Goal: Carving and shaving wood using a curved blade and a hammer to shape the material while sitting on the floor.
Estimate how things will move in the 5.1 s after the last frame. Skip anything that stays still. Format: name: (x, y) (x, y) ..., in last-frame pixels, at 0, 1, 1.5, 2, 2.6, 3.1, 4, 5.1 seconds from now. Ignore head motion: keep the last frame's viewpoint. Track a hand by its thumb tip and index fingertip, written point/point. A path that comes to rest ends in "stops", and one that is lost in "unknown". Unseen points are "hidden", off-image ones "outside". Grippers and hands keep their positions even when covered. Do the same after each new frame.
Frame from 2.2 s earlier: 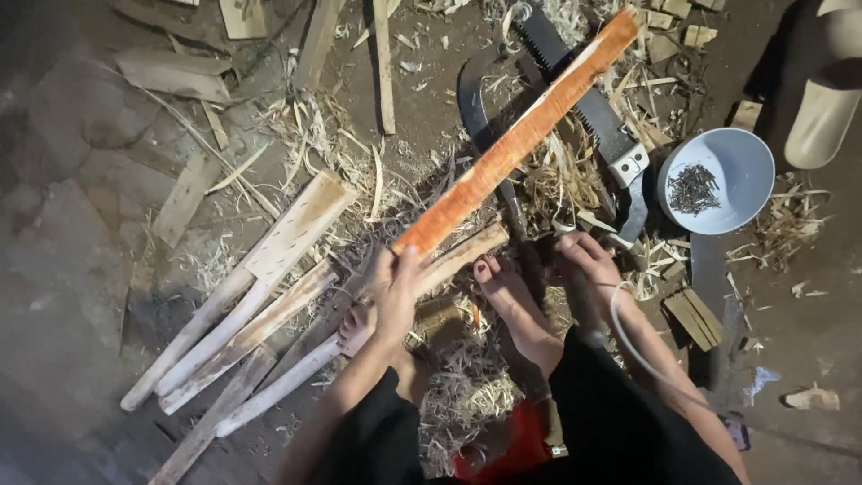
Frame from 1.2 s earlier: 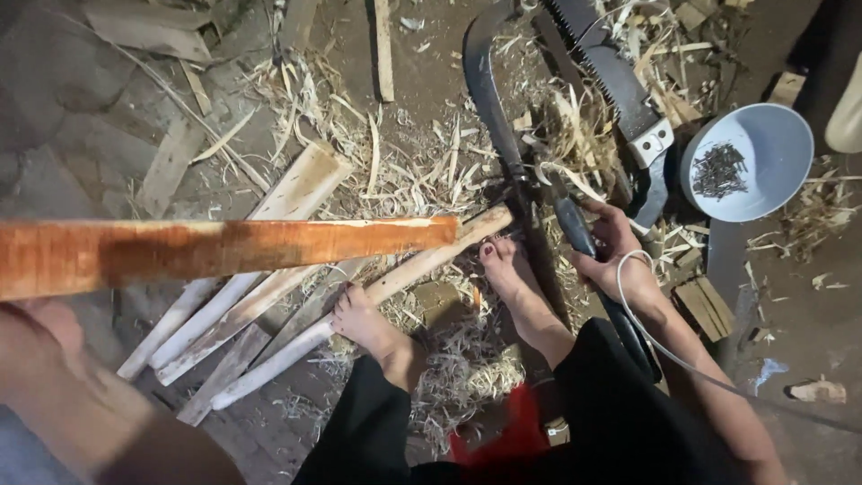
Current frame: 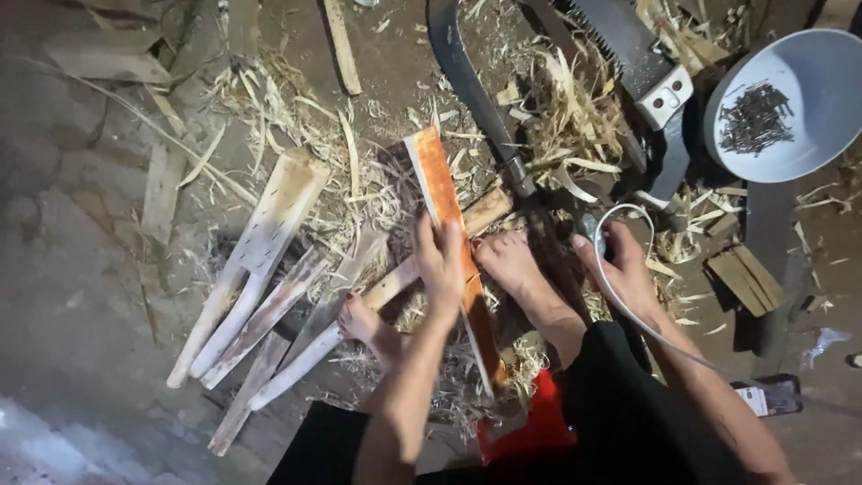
orange-faced wooden slat: (455, 256) (473, 246) (481, 241) (484, 240) (483, 241) (484, 247) (480, 238) (464, 275)
claw hammer with black handle: (599, 253) (543, 250) (536, 239) (525, 231) (526, 229) (529, 230) (516, 224) (570, 236)
left hand: (458, 223)/(448, 218) (490, 296)/(474, 269) (490, 287)/(476, 269) (491, 293)/(481, 271) (494, 286)/(479, 270) (493, 289)/(481, 275) (491, 281)/(480, 268) (477, 307)/(464, 273)
right hand: (577, 240)/(587, 237) (532, 247)/(529, 261) (525, 254)/(536, 255) (519, 246)/(526, 246) (513, 250)/(520, 237) (475, 272)/(489, 262) (501, 249)/(504, 239) (559, 249)/(564, 255)

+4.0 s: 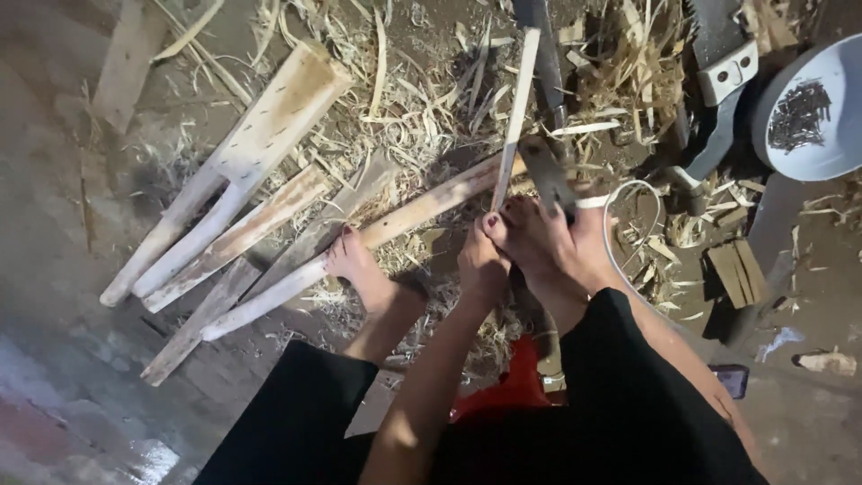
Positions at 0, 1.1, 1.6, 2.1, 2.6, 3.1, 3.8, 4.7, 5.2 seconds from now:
orange-faced wooden slat: (501, 191) (492, 229) (514, 251) (520, 231) (514, 216) (498, 164) (640, 115) hidden hidden
claw hammer with black handle: (552, 182) (621, 206) (652, 178) (692, 129) (666, 143) (676, 104) (674, 91) (666, 240) (666, 240)
left hand: (504, 240)/(493, 224) (500, 267)/(491, 227) (528, 293)/(516, 188) (553, 233)/(534, 144) (581, 184)/(556, 107) (654, 85)/(597, 97) unknown
right hand: (530, 207)/(532, 196) (602, 217)/(603, 225) (619, 192)/(619, 194) (634, 154)/(653, 149) (633, 155)/(650, 144) (638, 128)/(655, 119) (641, 108)/(645, 112) (586, 317)/(574, 260) outside

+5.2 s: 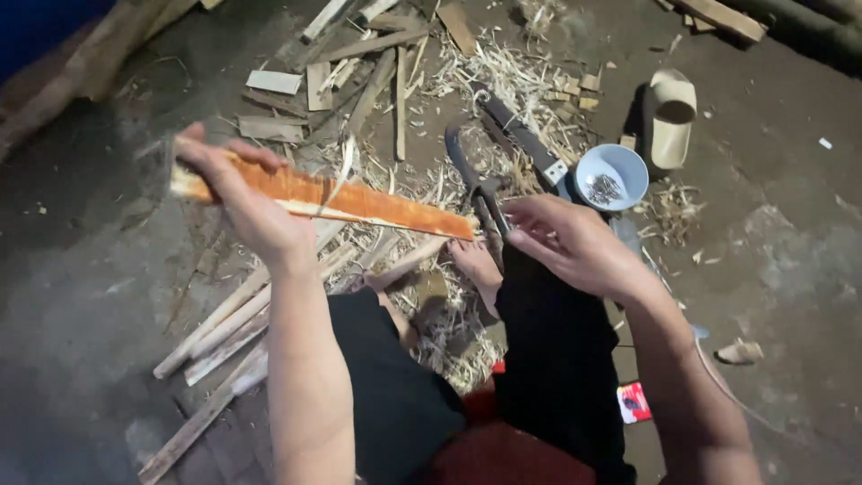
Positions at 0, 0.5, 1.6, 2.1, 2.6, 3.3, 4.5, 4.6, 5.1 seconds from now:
orange-faced wooden slat: (337, 199) (338, 223) (340, 242) (348, 249) (358, 250) (333, 220) (408, 214) (415, 214) (407, 225)
claw hammer with black handle: (496, 216) (496, 216) (496, 216) (501, 223) (491, 233) (474, 187) (494, 247) (494, 238) (499, 250)
left hand: (186, 152)/(191, 130) (125, 205)/(157, 177) (243, 198)/(248, 188) (314, 186)/(322, 200) (337, 182)/(331, 183) (281, 168)/(284, 148) (361, 149)/(354, 154) (376, 148)/(368, 153) (369, 166)/(374, 176)
right hand: (515, 238)/(506, 214) (483, 248)/(489, 237) (427, 271)/(434, 278) (503, 241)/(518, 235) (483, 233)/(494, 234) (447, 192)/(459, 167) (490, 267)/(493, 271) (490, 264)/(492, 270) (499, 280)/(499, 286)

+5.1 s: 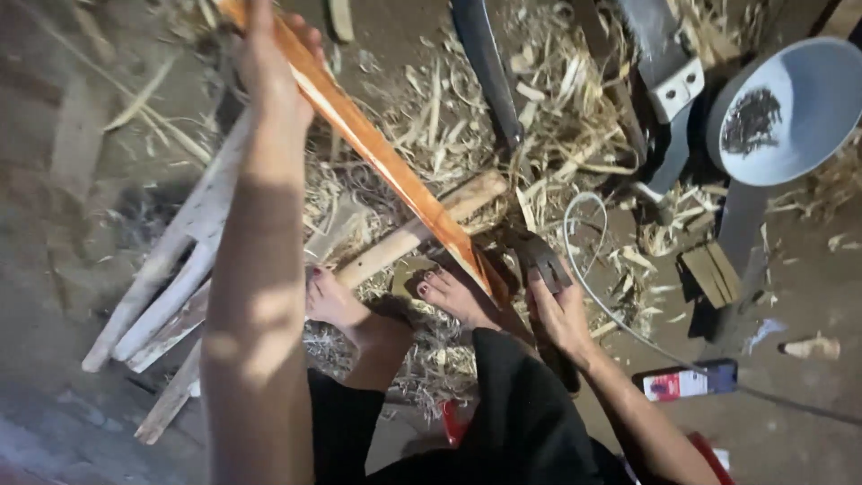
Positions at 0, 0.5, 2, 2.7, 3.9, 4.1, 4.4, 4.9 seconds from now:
orange-faced wooden slat: (377, 151) (407, 157) (434, 177) (436, 176) (399, 173) (399, 181) (391, 185) (405, 186)
claw hammer with black handle: (550, 276) (555, 285) (534, 271) (544, 276) (548, 217) (544, 209) (531, 217) (531, 217)
left hand: (262, 3)/(286, 18) (330, 27)/(312, 19) (371, 61)/(326, 40) (364, 61)/(329, 54) (329, 67)/(349, 52) (287, 63)/(329, 54) (292, 71)/(323, 53) (311, 76)/(334, 61)
right hand: (535, 278)/(532, 278) (536, 287)/(530, 301) (522, 276)/(520, 268) (534, 283)/(529, 278) (540, 225)/(555, 203) (528, 223)/(557, 188) (477, 295)/(488, 272) (498, 275)/(507, 258)

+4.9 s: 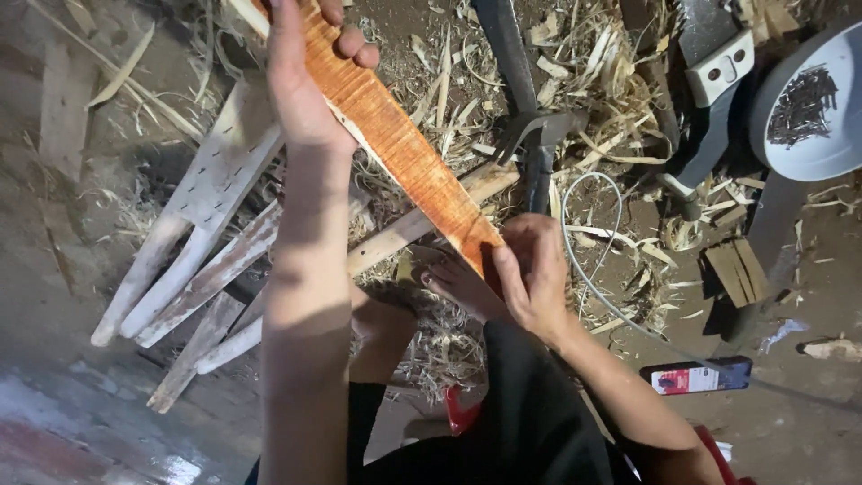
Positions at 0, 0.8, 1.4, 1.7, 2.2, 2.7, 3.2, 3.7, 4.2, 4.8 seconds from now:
orange-faced wooden slat: (397, 148) (412, 125) (415, 83) (391, 83) (391, 70) (382, 73) (384, 73) (383, 75) (382, 71) (407, 87)
claw hammer with black handle: (539, 189) (535, 192) (555, 201) (509, 202) (500, 189) (509, 190) (522, 178) (530, 172) (506, 176) (560, 163)
left hand: (284, 15)/outside (466, 164)/(442, 145) (477, 203)/(467, 199) (477, 183)/(479, 191) (477, 176)/(480, 187) (474, 176)/(477, 191) (472, 177)/(472, 187) (476, 175)/(475, 186) (474, 178)/(478, 194) (463, 132)/(456, 120)
right hand: (496, 247)/(507, 229) (506, 214)/(553, 186) (536, 201)/(546, 204) (509, 208)/(508, 221) (490, 208)/(501, 205) (500, 212)/(514, 208) (511, 181)/(520, 184) (527, 199)/(540, 191) (498, 196)/(517, 184) (554, 154)/(554, 156)

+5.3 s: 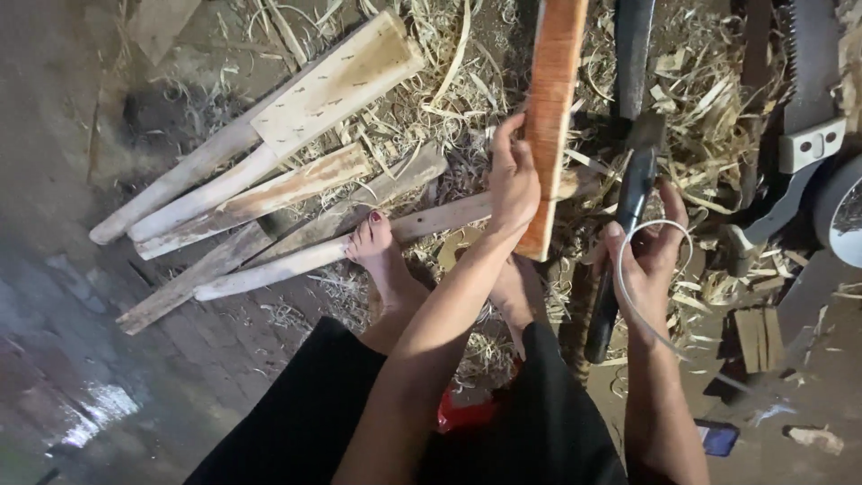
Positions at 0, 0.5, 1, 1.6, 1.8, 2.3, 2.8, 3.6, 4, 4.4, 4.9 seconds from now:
orange-faced wooden slat: (552, 94) (592, 108) (670, 101) (670, 101) (670, 101) (670, 101) (670, 101) (642, 43) (588, 53) (578, 63) (588, 57)
claw hammer with black handle: (624, 229) (649, 236) (712, 233) (662, 232) (677, 242) (707, 189) (767, 336) (704, 161) (679, 196) (574, 203) (546, 189)
left hand: (534, 141)/(529, 115) (528, 129)/(571, 124) (527, 148)/(529, 127) (555, 307)/(574, 256) outside/(442, 431) outside outside (566, 165)/(556, 130) (554, 153)/(543, 155) (547, 153)/(536, 136) (503, 143)/(523, 128)
right hand: (620, 226)/(661, 192) (670, 248)/(642, 209) (673, 232)/(717, 205) (628, 250)/(652, 213) (675, 261)/(691, 222) (669, 259)/(664, 229) (859, 423)/(791, 316) (665, 115)/(687, 119) (623, 171)/(630, 186) (553, 207)/(565, 210) (531, 182)/(553, 179)

